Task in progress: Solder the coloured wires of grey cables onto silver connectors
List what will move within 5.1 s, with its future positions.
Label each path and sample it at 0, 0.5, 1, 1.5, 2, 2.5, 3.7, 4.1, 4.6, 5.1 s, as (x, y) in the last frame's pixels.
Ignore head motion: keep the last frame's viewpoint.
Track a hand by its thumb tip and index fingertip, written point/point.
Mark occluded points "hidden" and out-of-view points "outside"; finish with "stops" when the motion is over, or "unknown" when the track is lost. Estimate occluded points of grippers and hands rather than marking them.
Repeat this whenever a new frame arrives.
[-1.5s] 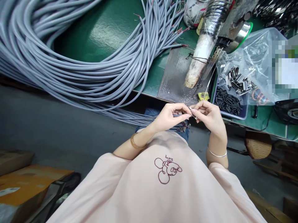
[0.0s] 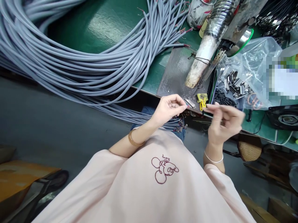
grey cable with coloured wires: (180, 107) (177, 104) (180, 101) (183, 105) (180, 103) (181, 99) stops
silver connector: (189, 103) (188, 99) (191, 96) (192, 102) (190, 99) (192, 96) (191, 95) (193, 94) (191, 98) (193, 93)
left hand: (189, 107)/(184, 107) (188, 104)/(183, 104) (190, 100)/(186, 101) (194, 106)/(187, 106) (190, 103)/(185, 104) (189, 99)/(187, 100) (189, 100)/(189, 104) (189, 98)/(190, 103) (188, 100)/(188, 105) (189, 98)/(191, 100)
right hand: (215, 111)/(221, 106) (191, 109)/(192, 111) (194, 106)/(195, 109) (193, 107)/(193, 110) (193, 109)/(193, 110) (195, 104)/(196, 106) (195, 104)/(195, 106) (194, 102)/(194, 104) (192, 105)/(192, 107) (194, 102)/(194, 103)

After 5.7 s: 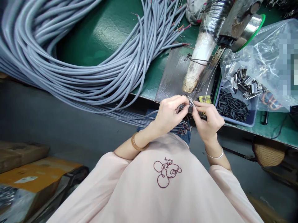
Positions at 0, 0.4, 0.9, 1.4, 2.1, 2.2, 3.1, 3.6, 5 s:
grey cable with coloured wires: (180, 108) (180, 106) (179, 108) (180, 106) (177, 116) (175, 122) (175, 128) (180, 122) (178, 122)
silver connector: (190, 101) (192, 98) (190, 101) (192, 100) (189, 113) (189, 123) (189, 130) (191, 124) (193, 120)
small black sleeve: hidden hidden hidden hidden hidden hidden (248, 94) (205, 116) (187, 115)
left hand: (186, 106)/(189, 108) (187, 104)/(189, 106) (186, 105)/(189, 107) (187, 104)/(190, 106) (188, 117)/(187, 119) (186, 125)/(186, 126) (185, 125)/(185, 125) (190, 120)/(189, 122) (186, 118)/(187, 119)
right hand: (193, 108)/(193, 110) (194, 107)/(194, 108) (193, 108)/(193, 110) (193, 108)/(193, 109) (211, 120)/(208, 121) (232, 132)/(222, 129) (239, 93)/(237, 93) (209, 116)/(208, 115) (196, 115)/(190, 115)

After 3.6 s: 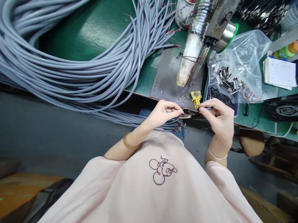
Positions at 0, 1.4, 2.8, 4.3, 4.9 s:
grey cable with coloured wires: (175, 115) (173, 114) (172, 108) (170, 104) (172, 101)
silver connector: (185, 116) (187, 112) (184, 102) (183, 97) (184, 93)
small black sleeve: (197, 108) (182, 108) hidden hidden hidden
left hand: (184, 112)/(183, 115) (181, 109)/(182, 112) (180, 105)/(178, 107) (181, 101)/(178, 103) (182, 97)/(180, 99)
right hand: (201, 107)/(199, 106) (190, 108)/(184, 109) (215, 104)/(210, 100) (187, 106)/(187, 108) (189, 104)/(190, 104)

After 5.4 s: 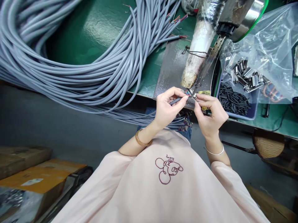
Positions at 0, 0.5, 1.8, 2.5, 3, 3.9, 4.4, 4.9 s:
grey cable with coloured wires: (176, 101) (176, 101) (177, 102) (176, 102) (176, 104) (176, 102) (177, 108) (176, 114)
silver connector: (191, 94) (192, 94) (190, 95) (191, 95) (191, 96) (192, 95) (192, 99) (189, 110)
left hand: (189, 97)/(186, 100) (188, 97)/(186, 100) (187, 99)/(186, 101) (188, 100)/(186, 101) (187, 102)/(186, 103) (187, 99)/(186, 101) (187, 105)/(186, 106) (187, 108)/(181, 109)

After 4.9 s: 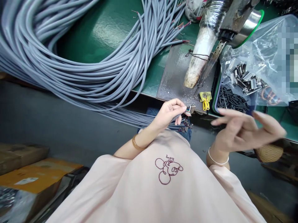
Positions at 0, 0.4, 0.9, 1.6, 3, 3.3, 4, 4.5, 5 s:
grey cable with coloured wires: (178, 113) (179, 109) (178, 102) (179, 105) hidden hidden hidden hidden hidden
silver connector: (191, 110) (190, 106) (191, 94) (192, 99) hidden hidden hidden hidden hidden
grey cable with coloured wires: hidden hidden hidden hidden (142, 73) (125, 76) (207, 129) (183, 109) (184, 110)
silver connector: hidden hidden hidden hidden hidden hidden (242, 81) (253, 94) (242, 101)
left hand: (189, 108)/(183, 109) (190, 109)/(185, 109) (189, 99)/(188, 99) (190, 103)/(188, 103) (145, 79)/(147, 66) (134, 79)/(127, 70) (208, 132)/(213, 126) (187, 111)/(188, 108) (189, 112)/(190, 109)

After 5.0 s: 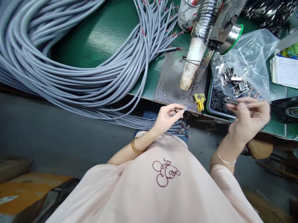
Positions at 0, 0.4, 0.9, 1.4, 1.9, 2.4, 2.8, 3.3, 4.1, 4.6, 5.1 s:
grey cable with coloured wires: (181, 111) (176, 110) (180, 111) (181, 112) (186, 114) (184, 111) (183, 111) (182, 111) (182, 114) (180, 111) (180, 112)
silver connector: (231, 101) (184, 112) (194, 103) (191, 104) (190, 104) (200, 103) (195, 107) (198, 103) (193, 108) (196, 106) (191, 108)
left hand: (185, 112)/(186, 110) (188, 110)/(187, 109) (187, 111)/(188, 109) (189, 114)/(190, 112) (191, 114)/(187, 115) (189, 111)/(185, 112) (189, 112)/(185, 112) (188, 111)/(185, 111) (191, 116)/(186, 116) (187, 112)/(181, 113) (188, 113)/(181, 114)
right hand: (237, 103)/(245, 108) (190, 120)/(191, 120) (197, 111)/(196, 110) (193, 112)/(193, 111) (192, 113)/(193, 114) (209, 113)/(207, 111) (199, 113)/(201, 114) (203, 110)/(205, 111) (201, 109)/(203, 111) (200, 111)/(202, 112) (196, 112)/(199, 113)

